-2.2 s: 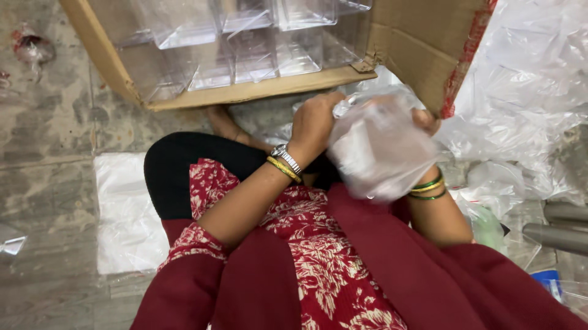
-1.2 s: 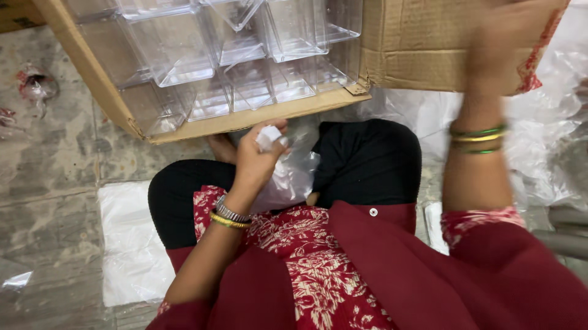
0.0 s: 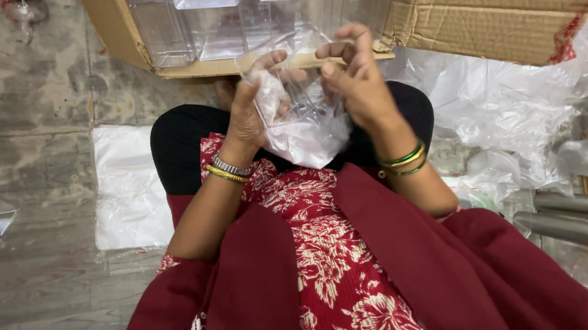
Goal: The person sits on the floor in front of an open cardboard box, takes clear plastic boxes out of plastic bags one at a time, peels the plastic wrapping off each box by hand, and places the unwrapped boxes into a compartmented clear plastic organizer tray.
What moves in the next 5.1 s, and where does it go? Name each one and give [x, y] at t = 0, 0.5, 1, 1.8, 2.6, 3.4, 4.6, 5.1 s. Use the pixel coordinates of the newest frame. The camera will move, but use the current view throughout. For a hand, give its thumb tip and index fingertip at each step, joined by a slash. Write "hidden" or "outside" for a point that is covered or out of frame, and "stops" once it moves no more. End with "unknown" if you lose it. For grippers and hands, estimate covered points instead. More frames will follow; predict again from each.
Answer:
bunch of thin plastic bags: [299, 128] [291, 147] [289, 147] [289, 145] [290, 134] [269, 139] [249, 119] [279, 125]
clear plastic box: [294, 81] [299, 102] [293, 103] [304, 105] [309, 107] [351, 29] [366, 32] [366, 32]
clear plastic box: hidden hidden hidden hidden hidden hidden [277, 51] [281, 70]
left hand: [254, 75]/[281, 54] [287, 101]/[280, 69] [279, 94]/[278, 61] [289, 103]/[290, 64] [299, 107]/[292, 62] [285, 91]/[272, 83] [241, 72]/[240, 63] [234, 44]/[271, 57]
right hand: [325, 64]/[339, 32] [323, 113]/[345, 35] [316, 130]/[326, 51] [321, 139]/[327, 61] [323, 142]/[331, 62] [340, 46]/outside [273, 101]/[283, 12] [325, 144]/[299, 61]

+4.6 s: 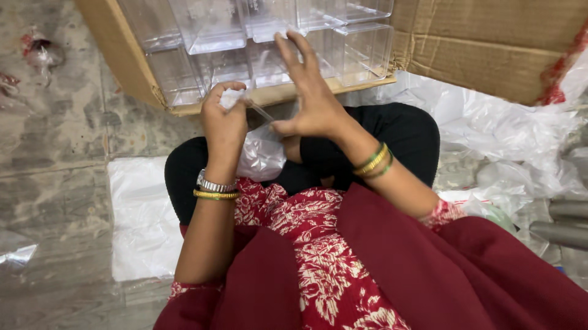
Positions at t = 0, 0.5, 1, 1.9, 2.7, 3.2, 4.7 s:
bunch of thin plastic bags: [255, 142] [285, 147] [293, 156] [290, 164] [278, 151] [268, 129] [292, 144]
clear plastic box: [280, 78] [284, 99] [302, 109] [300, 127] [285, 100] [305, 72] [329, 61]
left hand: [246, 98]/[245, 90] [239, 74]/[274, 83] [281, 99]/[281, 73] [282, 119]/[284, 81] [262, 95]/[251, 71] [215, 89]/[224, 60] [262, 103]/[254, 91]
right hand: [278, 124]/[284, 42] [331, 166]/[302, 87] [317, 129]/[341, 44] [307, 156]/[322, 76] [291, 135]/[293, 57] [279, 80]/[305, 34] [318, 90]/[315, 95]

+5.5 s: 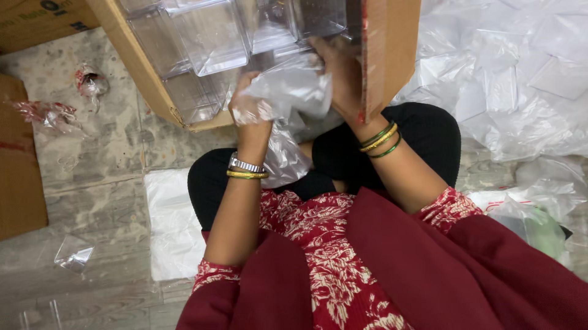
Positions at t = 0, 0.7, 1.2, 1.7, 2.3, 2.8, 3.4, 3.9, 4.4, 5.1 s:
bunch of thin plastic bags: [280, 147] [301, 167] [330, 160] [380, 146] [353, 145] [288, 140] [310, 149] [322, 157] [306, 135] [323, 179]
clear plastic box: [312, 50] [365, 156] [486, 145] hidden hidden hidden hidden hidden hidden hidden
thin translucent plastic bag: [292, 87] [353, 151] [477, 143] hidden hidden hidden hidden hidden hidden hidden
clear plastic box: hidden hidden hidden hidden hidden hidden hidden hidden [316, 78] [375, 184]
thin translucent plastic bag: hidden hidden hidden hidden hidden hidden hidden [331, 120] [315, 88] [368, 174]
cardboard box flap: [390, 55] [390, 55] [356, 59] [453, 63] [496, 37] stops
left hand: [271, 92]/[264, 80] [306, 115]/[308, 125] [334, 129]/[330, 116] [390, 146]/[433, 90] [343, 132]/[350, 85] [285, 124]/[275, 108] [298, 123]/[292, 122] [284, 111]/[294, 112] [282, 67]/[280, 64] [327, 127]/[327, 115]
right hand: [320, 50]/[323, 44] [340, 135]/[330, 116] [505, 106]/[506, 103] unknown

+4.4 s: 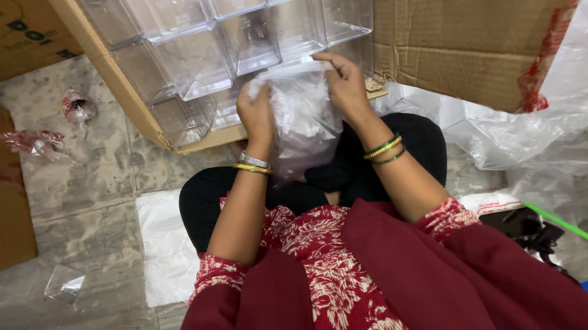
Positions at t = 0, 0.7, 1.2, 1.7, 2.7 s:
bunch of thin plastic bags: [296, 147] [314, 189] [287, 164] [258, 162] [273, 165]
clear plastic box: [301, 92] [365, 192] [570, 102] hidden hidden
thin translucent plastic bag: [301, 101] [357, 182] [569, 102] hidden hidden
clear plastic box: hidden [248, 43] [248, 43] [248, 43] [297, 85]
left hand: [268, 83]/[266, 79] [315, 138]/[315, 127] [252, 131]/[249, 110] [250, 139]/[231, 118] [251, 141]/[222, 118]
right hand: [326, 66]/[317, 59] [358, 165]/[331, 161] [570, 80]/[567, 85] [403, 114]/[406, 109] [302, 74]/[310, 41]

